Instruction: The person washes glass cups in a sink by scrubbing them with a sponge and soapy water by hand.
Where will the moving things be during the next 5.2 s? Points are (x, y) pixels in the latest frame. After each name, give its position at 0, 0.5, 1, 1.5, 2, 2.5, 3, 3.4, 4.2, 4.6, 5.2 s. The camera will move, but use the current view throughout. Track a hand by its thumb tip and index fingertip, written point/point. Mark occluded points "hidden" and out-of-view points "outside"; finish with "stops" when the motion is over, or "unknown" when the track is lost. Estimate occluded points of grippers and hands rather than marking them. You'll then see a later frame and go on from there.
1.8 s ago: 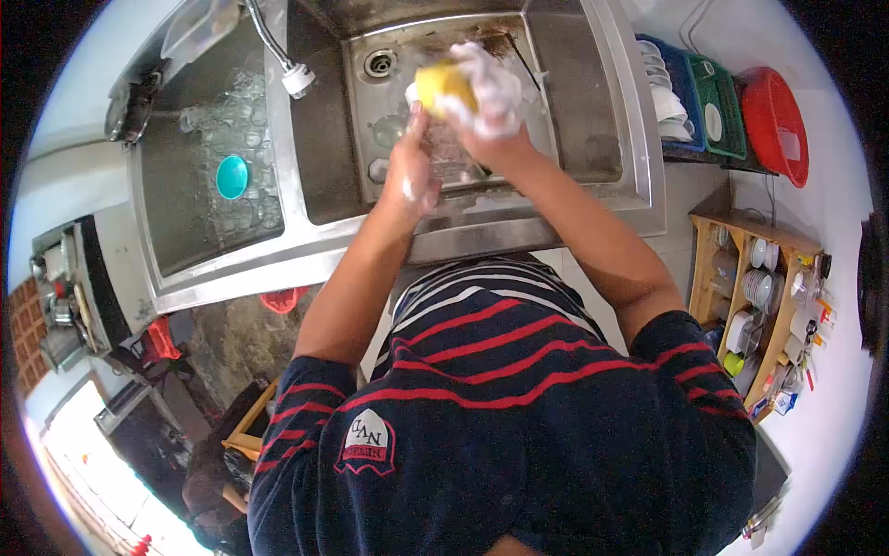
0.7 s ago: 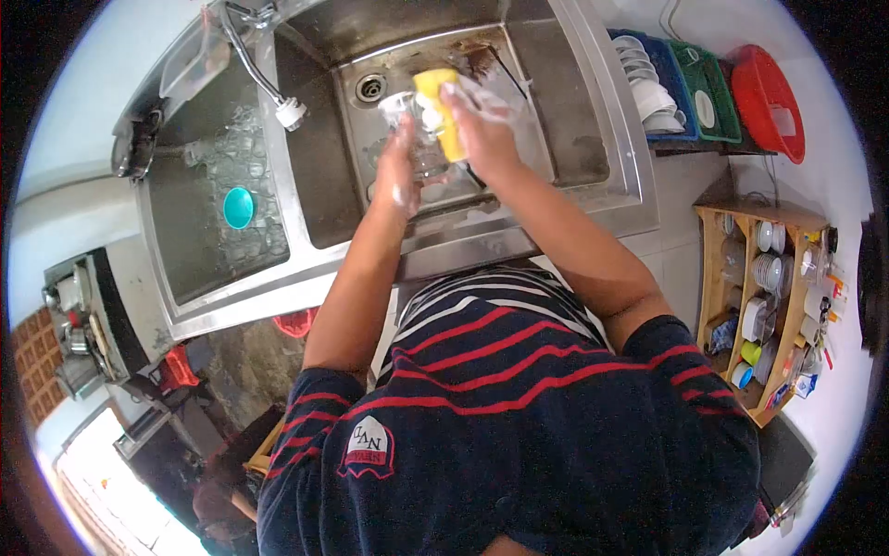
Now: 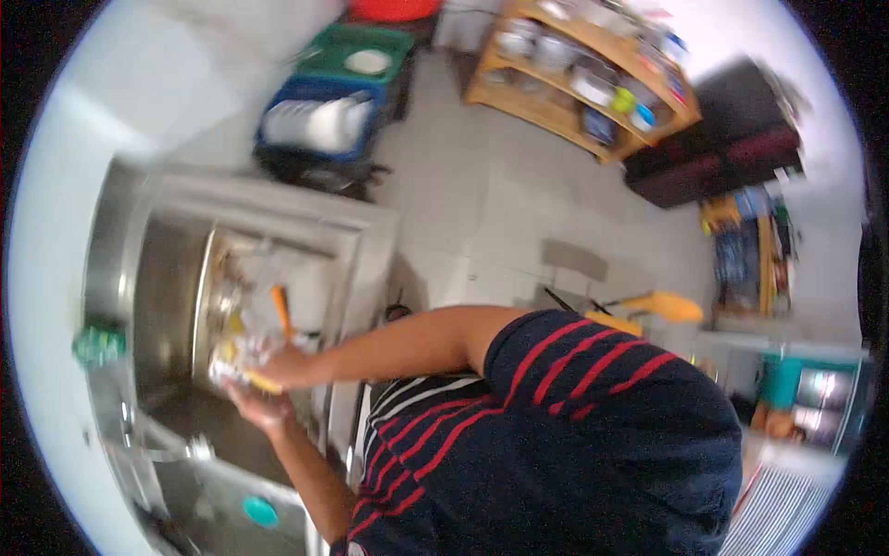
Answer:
yellow sponge: (260, 378) (258, 376) (278, 331) (787, 428) hidden (582, 380) (469, 370) (318, 365) (229, 406) (230, 424) (240, 430)
clear glass mug: (236, 364) (235, 343) (261, 357) hidden hidden hidden hidden (229, 377) (230, 418) (231, 401) (230, 419)
left hand: (225, 379)/(232, 350) (241, 338)/(252, 319) (274, 354)/(282, 334) (339, 349)/(340, 325) (358, 341)/(357, 318) (344, 334)/(342, 311) (296, 340)/(297, 321) (225, 399)/(223, 367) (223, 418)/(220, 406) (221, 413)/(228, 393) (211, 422)/(223, 399)
right hand: (239, 371)/(231, 359) (267, 390)/(257, 352) (299, 358)/(306, 331) (771, 441)/(813, 437) unknown

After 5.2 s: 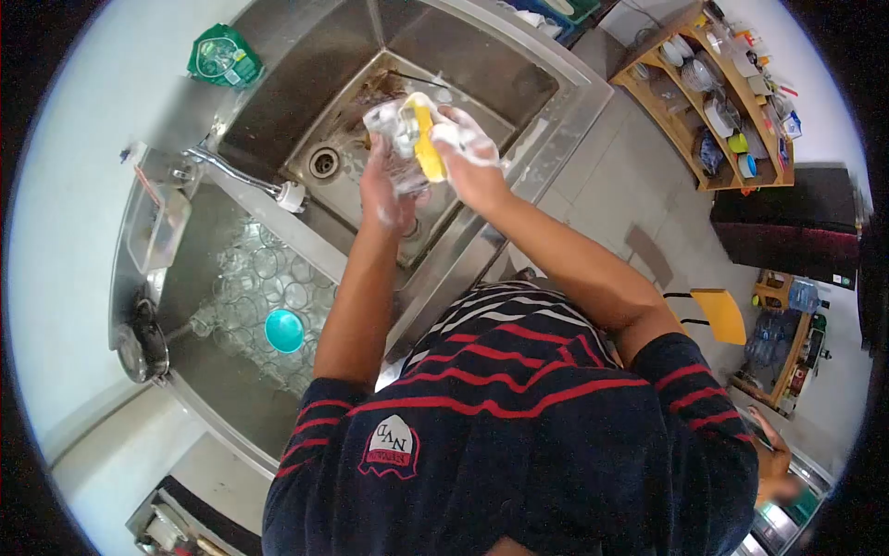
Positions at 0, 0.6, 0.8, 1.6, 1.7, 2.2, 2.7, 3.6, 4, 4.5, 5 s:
yellow sponge: (428, 142) (429, 128) (439, 141) (405, 165) (406, 162) (410, 185) (398, 190) (404, 197) (409, 193) (416, 188) (422, 183)
clear glass mug: (397, 145) (415, 185) (420, 194) (381, 191) (390, 188) (393, 198) (388, 198) (393, 205) hidden hidden hidden
left hand: (376, 132)/(404, 122) (400, 148)/(429, 150) (409, 164)/(421, 164) (387, 198)/(374, 156) (404, 201)/(393, 157) (407, 213)/(402, 176) (402, 217)/(389, 173) (402, 229)/(378, 185) unknown
right hand: (441, 122)/(431, 120) (447, 139)/(433, 109) (445, 144)/(432, 122) (424, 158)/(423, 159) (429, 173)/(432, 169) (428, 176)/(428, 173) (417, 194)/(401, 182) (415, 196)/(410, 177) unknown

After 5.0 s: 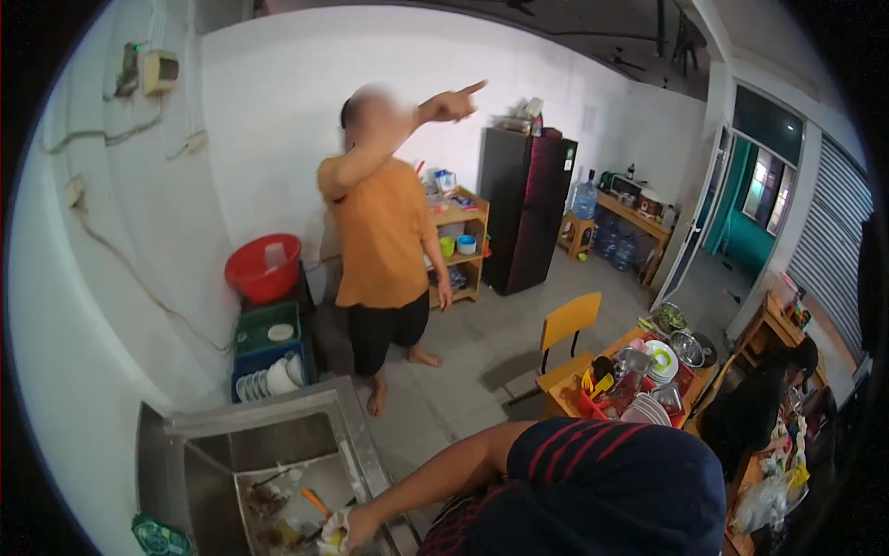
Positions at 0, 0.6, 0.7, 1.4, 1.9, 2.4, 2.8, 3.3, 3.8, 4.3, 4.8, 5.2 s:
yellow sponge: (333, 537) (335, 552) (330, 550) (320, 525) (319, 527) (306, 533) (296, 530) (304, 526) (300, 530) (302, 528) (300, 526) (295, 523)
clear glass mug: hidden outside outside (325, 537) (327, 536) (311, 545) (304, 538) stops
left hand: outside/(313, 555) outside outside (328, 547)/outside (313, 549)/outside outside outside/(288, 554) (290, 546)/(293, 549) (283, 545)/(282, 540) (282, 549)/(283, 546) outside/(282, 553) (286, 553)/(291, 545)
right hand: (347, 548)/(328, 538) (344, 553)/(330, 548) (337, 554)/(325, 551) (318, 531)/(308, 534) (307, 530)/(310, 540) (305, 531)/(293, 536) (306, 512)/(290, 522) (315, 512)/(308, 520) (311, 517)/(308, 528) (301, 520)/(296, 530) (297, 511)/(294, 521) (301, 510)/(293, 519)

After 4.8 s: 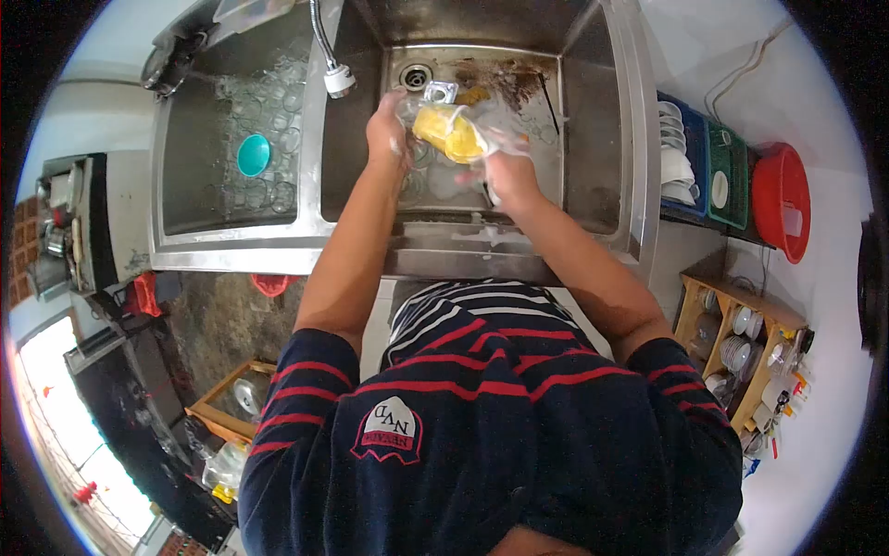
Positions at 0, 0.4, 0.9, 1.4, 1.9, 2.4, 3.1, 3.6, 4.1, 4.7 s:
yellow sponge: (447, 133) (445, 133) (496, 134) (475, 127) (477, 167) (480, 173) (470, 157) (467, 149) (449, 158) (464, 150)
clear glass mug: (438, 126) (443, 132) (424, 137) (452, 166) (432, 160) (438, 147) (445, 144) (436, 148) (445, 154) (445, 149)
left hand: (399, 87)/(412, 92) (411, 98)/(427, 106) (387, 105)/(394, 109) (430, 123)/(421, 130) (405, 120)/(410, 124) (401, 113)/(413, 113) (405, 110)/(413, 111) (402, 127)/(416, 124) (416, 122)/(430, 126) (429, 115)/(425, 125)
right hand: (471, 139)/(458, 127) (468, 150)/(452, 132) (518, 129)/(506, 116) (475, 116)/(476, 103) (479, 159)/(471, 148) (485, 148)/(475, 150) (475, 145)/(474, 138) (477, 153)/(486, 136) (489, 186)/(473, 167) (469, 176)/(468, 142)

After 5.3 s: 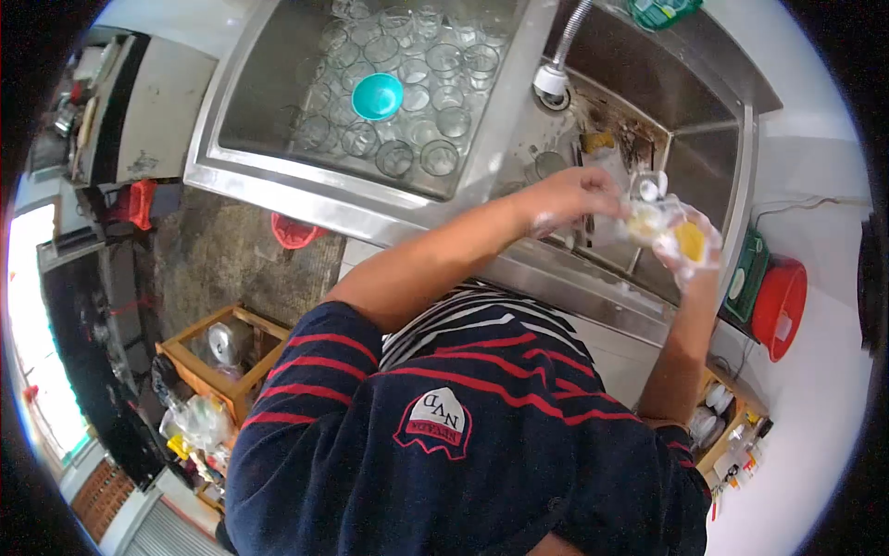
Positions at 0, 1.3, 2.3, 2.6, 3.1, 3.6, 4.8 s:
yellow sponge: (678, 238) (549, 166) (556, 190) (609, 205) (654, 205) (662, 201) (671, 194)
clear glass mug: (642, 217) (298, 21) (310, 57) (311, 72) (382, 51) hidden hidden
clear glass mug: (550, 167) (550, 167) (550, 167) (550, 167) (550, 167) (541, 169) (641, 158)
left hand: (616, 200)/(617, 189) (304, 19)/(290, 19) (307, 53)/(312, 58) (299, 60)/(304, 67) (437, 73)/(441, 67) (551, 179)/(547, 155) (667, 152)/(667, 157)
right hand: (653, 244)/(673, 208) (554, 153)/(573, 145) (565, 177)/(584, 172) (625, 194)/(636, 199) (671, 195)/(674, 196) (675, 193)/(681, 193) (679, 201)/(690, 194)

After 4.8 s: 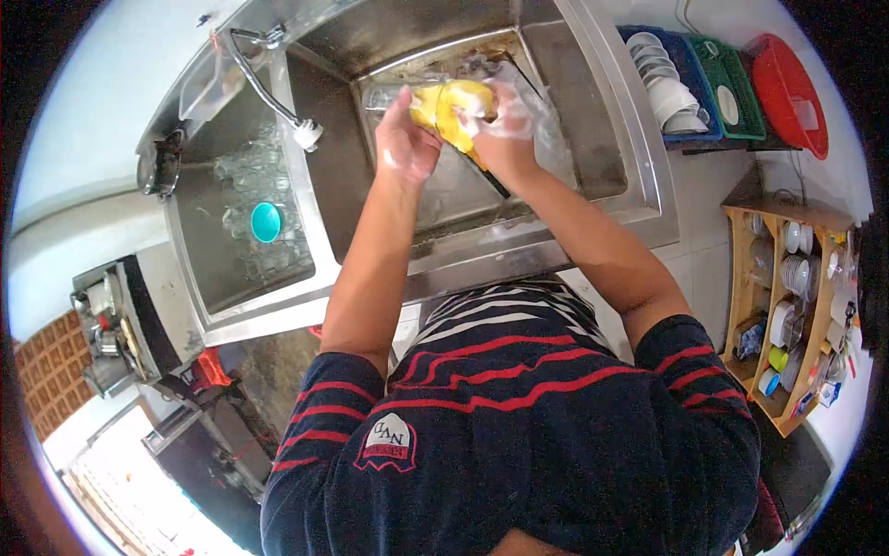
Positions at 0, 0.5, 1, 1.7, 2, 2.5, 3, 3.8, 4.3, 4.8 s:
yellow sponge: (451, 110) (417, 115) (414, 126) (412, 143) (407, 145) (409, 144) (412, 147) (433, 162) (450, 161) (429, 153)
clear glass mug: (414, 106) (414, 114) (424, 127) (426, 144) (420, 146) (423, 144) (423, 148) (425, 158) (423, 155) (426, 164)
left hand: (404, 86)/(427, 81) (420, 97)/(433, 94) (396, 95)/(415, 93) (406, 112)/(420, 119) (392, 110)/(400, 109) (399, 109)/(411, 120) (401, 113)/(413, 131) (400, 127)/(412, 135) (387, 133)/(404, 131) (397, 146)/(414, 147)
right hand: (466, 106)/(477, 85) (461, 154)/(448, 135) (443, 158)/(434, 142) (451, 181)/(440, 166) (424, 186)/(407, 150) (422, 183)/(407, 141) (439, 197)/(425, 162) (435, 184)/(431, 164) (442, 159)/(436, 153) (428, 164)/(422, 134)

